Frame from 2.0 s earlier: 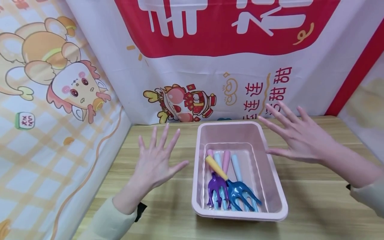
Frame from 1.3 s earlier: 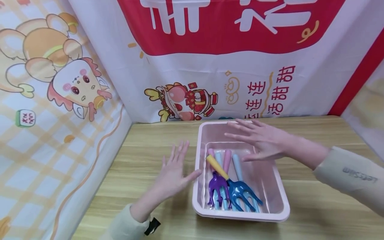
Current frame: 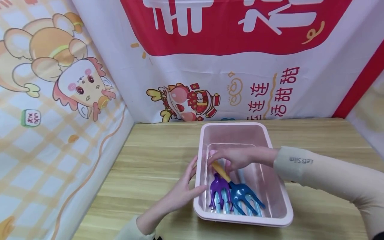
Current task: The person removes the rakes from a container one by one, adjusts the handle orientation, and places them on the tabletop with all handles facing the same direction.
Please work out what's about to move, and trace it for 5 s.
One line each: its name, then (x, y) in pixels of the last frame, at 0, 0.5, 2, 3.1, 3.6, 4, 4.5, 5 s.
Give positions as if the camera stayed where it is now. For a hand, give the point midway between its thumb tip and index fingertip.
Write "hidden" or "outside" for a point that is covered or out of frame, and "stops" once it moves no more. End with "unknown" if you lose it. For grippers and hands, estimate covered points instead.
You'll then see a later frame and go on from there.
dark blue rake with yellow handle: (235, 186) (239, 183) (246, 183) (257, 157) (272, 144) (289, 134) (309, 136) (304, 141)
right hand: (214, 167) (222, 164) (238, 168) (261, 146) (283, 138) (303, 136) (322, 142) (312, 148)

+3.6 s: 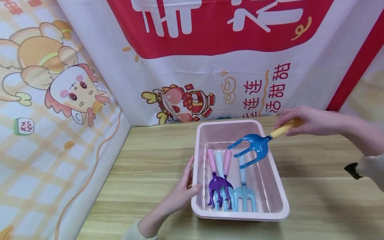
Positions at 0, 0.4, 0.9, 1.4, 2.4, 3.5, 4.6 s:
dark blue rake with yellow handle: (265, 140) (281, 129) (301, 131) (298, 136) (286, 138) (286, 140) (283, 139)
right hand: (275, 134) (295, 131) (314, 137) (305, 142) (288, 142) (284, 145) (287, 139)

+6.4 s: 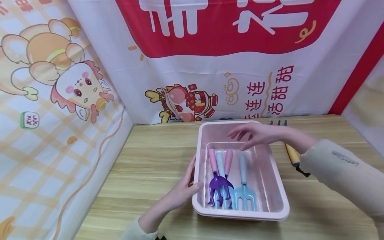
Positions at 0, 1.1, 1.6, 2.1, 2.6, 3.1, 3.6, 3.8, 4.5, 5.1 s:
light blue rake: (244, 184) (244, 184) (248, 184) (252, 184) (252, 181) (250, 166) (248, 153) (252, 147) (275, 132) (302, 134)
right hand: (231, 143) (234, 171) (243, 172) (247, 172) (248, 170) (251, 153) (253, 144) (257, 141) (285, 131) (313, 137)

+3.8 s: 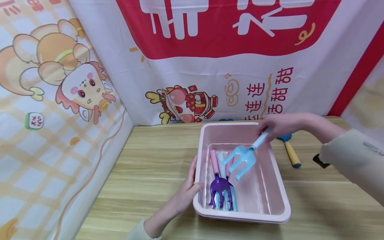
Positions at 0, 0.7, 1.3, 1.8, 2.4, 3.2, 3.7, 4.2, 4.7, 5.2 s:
light blue rake: (253, 148) (275, 133) (302, 135) (314, 136) (320, 139) (317, 140) (312, 139) (308, 139) stops
right hand: (257, 142) (285, 132) (313, 138) (324, 142) (325, 145) (319, 145) (314, 143) (308, 145) (309, 136) (289, 126)

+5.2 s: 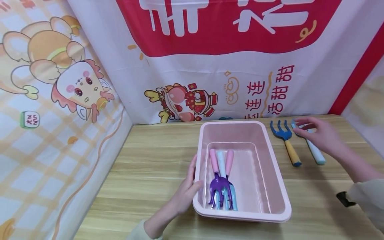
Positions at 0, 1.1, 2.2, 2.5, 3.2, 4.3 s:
light blue rake: (223, 179) (223, 179) (223, 176) (227, 179) (234, 183) (247, 169)
purple rake with pink handle: (217, 175) (217, 175) (217, 175) (217, 175) (219, 176) (222, 165)
purple rake with pink handle: (227, 177) (227, 177) (227, 177) (231, 178) (238, 183) (240, 182)
right hand: (290, 125) (229, 142) (219, 168) (223, 169) (231, 175) (248, 158)

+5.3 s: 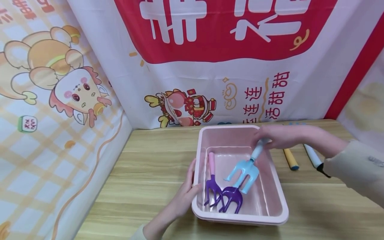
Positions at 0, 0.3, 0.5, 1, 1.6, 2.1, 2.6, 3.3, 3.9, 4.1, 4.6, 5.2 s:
light blue rake: (252, 161) (259, 154) (265, 149) (277, 143) (297, 138) (319, 136) (337, 138) (333, 138) (332, 140) (329, 140) (326, 140) (326, 141)
right hand: (254, 151) (262, 145) (270, 143) (286, 139) (310, 141) (333, 141) (348, 143) (340, 148) (337, 148) (335, 148) (331, 148) (329, 141)

